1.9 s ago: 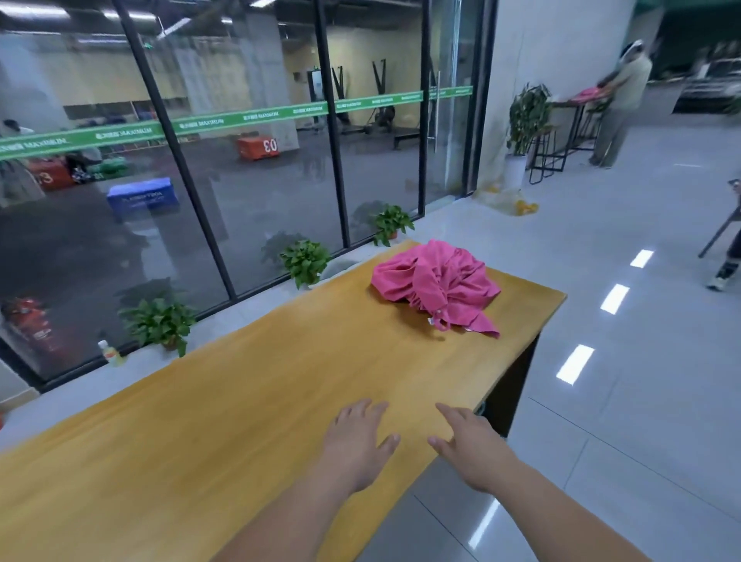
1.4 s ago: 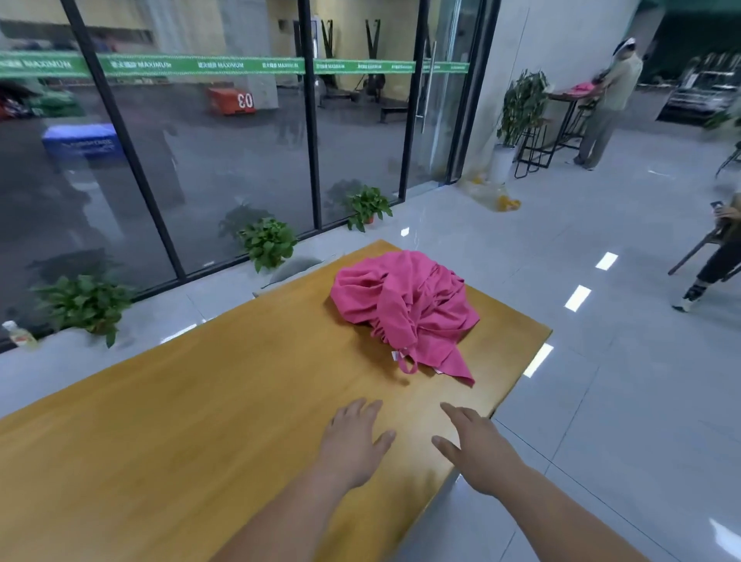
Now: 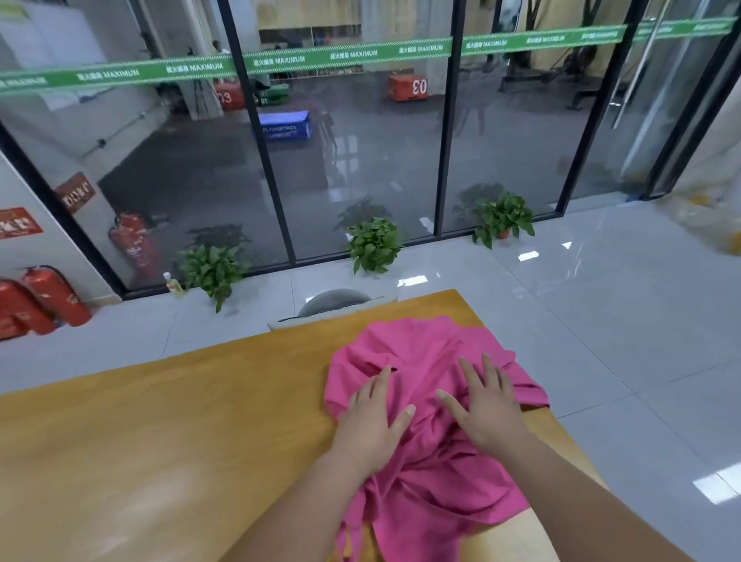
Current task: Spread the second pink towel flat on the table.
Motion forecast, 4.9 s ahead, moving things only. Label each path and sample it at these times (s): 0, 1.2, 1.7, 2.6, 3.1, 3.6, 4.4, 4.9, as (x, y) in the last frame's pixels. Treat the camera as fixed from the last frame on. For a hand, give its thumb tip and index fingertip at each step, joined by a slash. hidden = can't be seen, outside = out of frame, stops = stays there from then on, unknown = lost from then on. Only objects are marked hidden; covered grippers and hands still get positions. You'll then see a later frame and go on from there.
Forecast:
pink towel: (423, 406) (315, 392) outside outside outside outside outside outside
crumpled pink towel: hidden outside outside outside outside outside outside (346, 467)
left hand: (411, 405)/(386, 364) (267, 339)/(203, 291) outside outside outside/(78, 529) outside outside outside/(67, 544)
right hand: (440, 389)/(464, 355) (303, 311)/(297, 306) outside outside (206, 541)/(198, 484) outside/(111, 540) (132, 437)/(147, 403) outside/(301, 529)

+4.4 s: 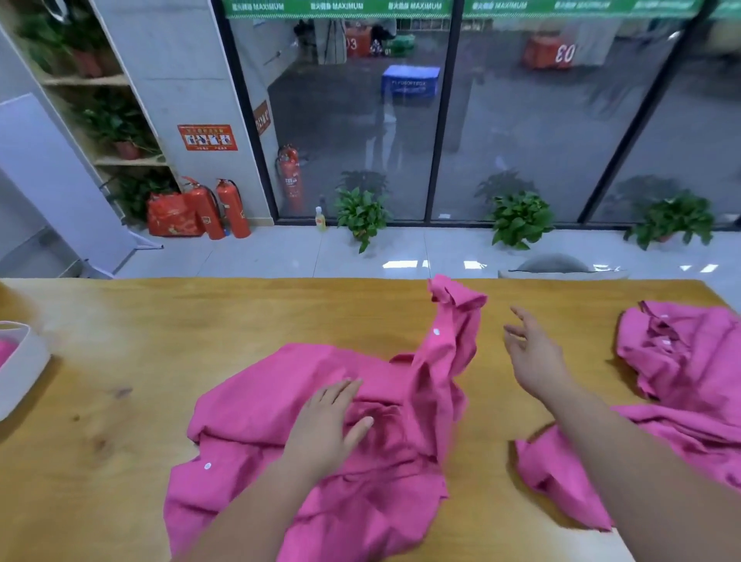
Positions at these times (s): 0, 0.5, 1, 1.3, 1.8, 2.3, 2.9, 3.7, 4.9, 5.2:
pink towel: (347, 429) (328, 413) (360, 422) (340, 419) (355, 415) (337, 404) (391, 323) (368, 367) (360, 331) (362, 324)
crumpled pink towel: (683, 400) (734, 416) (720, 412) stops
left hand: (369, 418)/(360, 382) (434, 444)/(414, 404) (500, 486)/(489, 440) (437, 439)/(398, 422) (469, 467)/(458, 430) (417, 389)/(411, 387) (327, 254)/(326, 258) (316, 352)/(325, 346) (293, 320)/(287, 317) (321, 364)/(313, 332)
right hand: (504, 335)/(508, 311) (629, 488)/(614, 455) (501, 441)/(495, 410) (512, 442)/(510, 414) (541, 426)/(532, 384) (526, 397)/(514, 387) (450, 263)/(459, 229) (510, 355)/(509, 358) (474, 345)/(478, 339) (415, 365)/(417, 350)

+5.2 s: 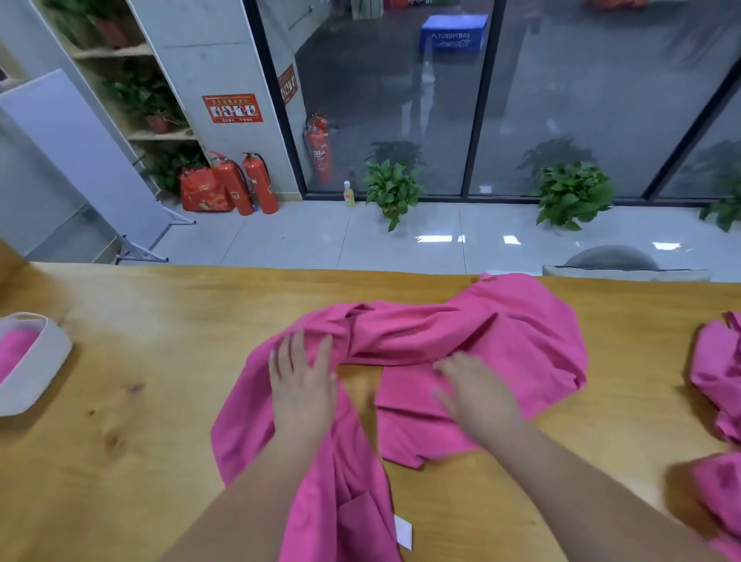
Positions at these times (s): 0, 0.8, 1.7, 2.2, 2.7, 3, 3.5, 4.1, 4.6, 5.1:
pink towel: (376, 336) (336, 385) (407, 439) (431, 445) (451, 482) (439, 481) (452, 499) (444, 512) (440, 466) (433, 446)
crumpled pink towel: (721, 411) (721, 411) outside outside outside stops
left hand: (329, 378)/(321, 341) (349, 518)/(366, 486) outside outside outside outside outside outside (448, 497)/(432, 464) (432, 439)/(413, 415)
right hand: (434, 389)/(438, 369) (526, 551)/(519, 541) outside outside outside outside outside outside (575, 538)/(579, 488) (569, 431)/(583, 422)

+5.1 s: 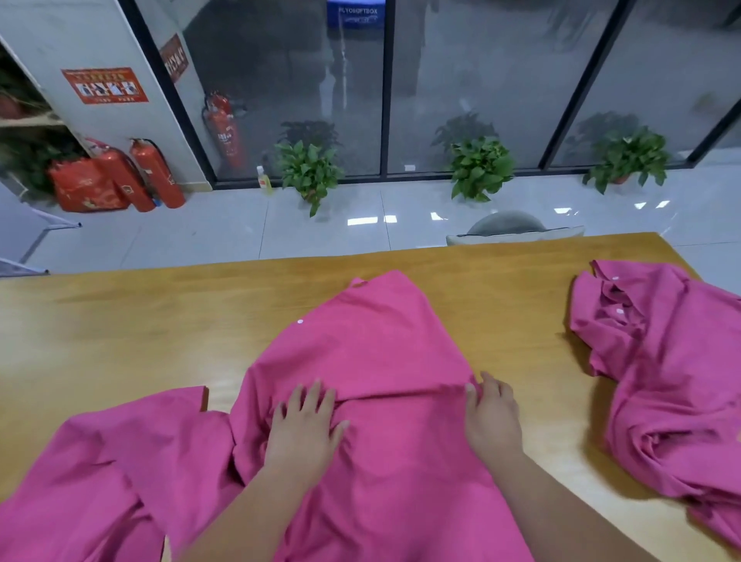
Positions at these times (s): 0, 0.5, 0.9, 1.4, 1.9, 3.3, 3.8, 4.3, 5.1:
pink towel: (347, 429) (368, 407) (388, 392) (381, 369) (415, 366) (399, 362) (372, 393) (373, 412) (408, 451)
left hand: (344, 423)/(326, 402) (375, 380)/(358, 351) (382, 384)/(370, 350) (379, 380)/(365, 342) (398, 379)/(378, 343) (389, 418)/(378, 375) (407, 488)/(398, 438) outside/(388, 509) outside
right hand: (470, 389)/(484, 378) (453, 341)/(457, 348) (497, 326)/(495, 313) (441, 307)/(449, 307) (463, 338)/(475, 315) (485, 413)/(503, 381) (541, 516)/(566, 485) outside/(543, 517) (476, 561)/(482, 516)

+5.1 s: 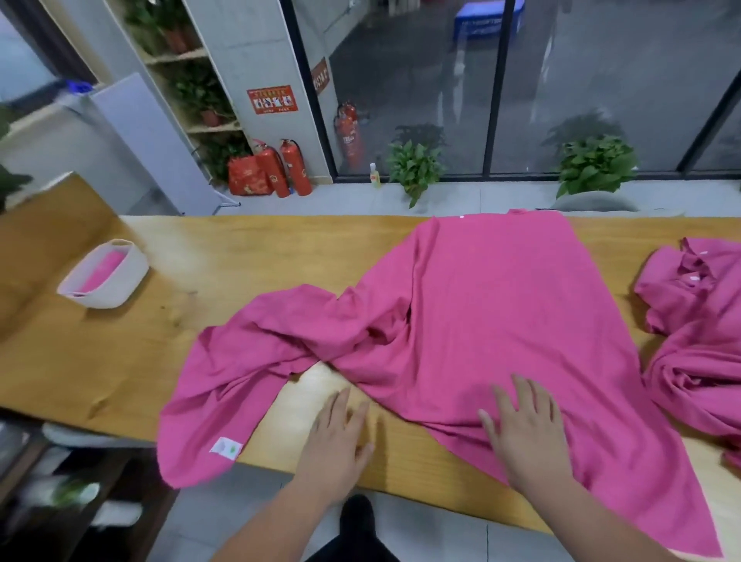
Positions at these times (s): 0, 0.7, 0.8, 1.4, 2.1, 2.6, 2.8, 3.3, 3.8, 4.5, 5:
pink towel: (446, 336) (384, 305) (377, 304) (374, 277) (371, 292) (375, 314) (376, 322) (366, 357) (320, 355) (273, 353) (259, 348)
left hand: (371, 440)/(364, 399) (243, 361)/(241, 355) (237, 341)/(237, 337) (270, 308)/(266, 283) (265, 348)/(274, 330) (264, 363)/(267, 344) (257, 377)/(258, 360) (225, 453)/(227, 434) (196, 429)/(201, 407) (148, 365)/(147, 346) (155, 333)/(153, 316)
right hand: (484, 415)/(500, 400) (351, 334)/(360, 318) (360, 320)/(365, 303) (346, 314)/(361, 288) (380, 324)/(388, 302) (357, 415)/(384, 402) (356, 425)/(381, 413) (358, 482)/(378, 489) (243, 458)/(264, 425) (237, 421)/(268, 406) (231, 388)/(257, 385)

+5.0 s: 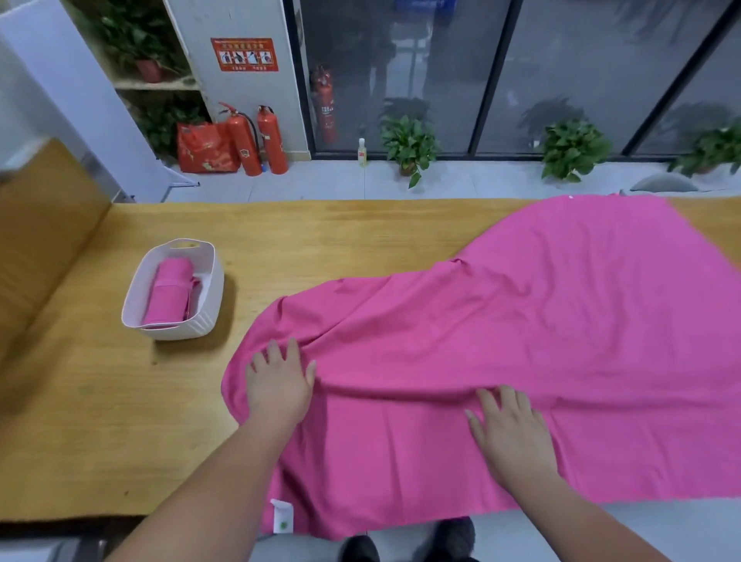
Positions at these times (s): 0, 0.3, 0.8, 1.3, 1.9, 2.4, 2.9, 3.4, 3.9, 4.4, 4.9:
pink towel: (498, 365) (485, 354) (479, 316) (464, 319) (453, 319) (440, 309) (411, 285) (412, 278) (386, 255) (367, 246) (354, 252)
left hand: (311, 363)/(288, 341) (345, 324)/(331, 294) (338, 268)/(336, 271) (366, 346)/(355, 326) (363, 309)/(353, 300) (360, 309)/(353, 293) (283, 219)/(255, 195) (299, 251)/(283, 243) (291, 225)/(275, 212) (284, 208)/(265, 198) (277, 284)/(260, 269)
right hand: (473, 418)/(489, 408) (462, 354)/(472, 335) (462, 288)/(467, 274) (440, 303)/(438, 279) (425, 304)/(429, 290) (406, 295)/(414, 283) (390, 276)/(400, 259) (394, 262)/(404, 246) (386, 221)/(402, 212) (386, 213)/(402, 199) (390, 213)/(402, 209)

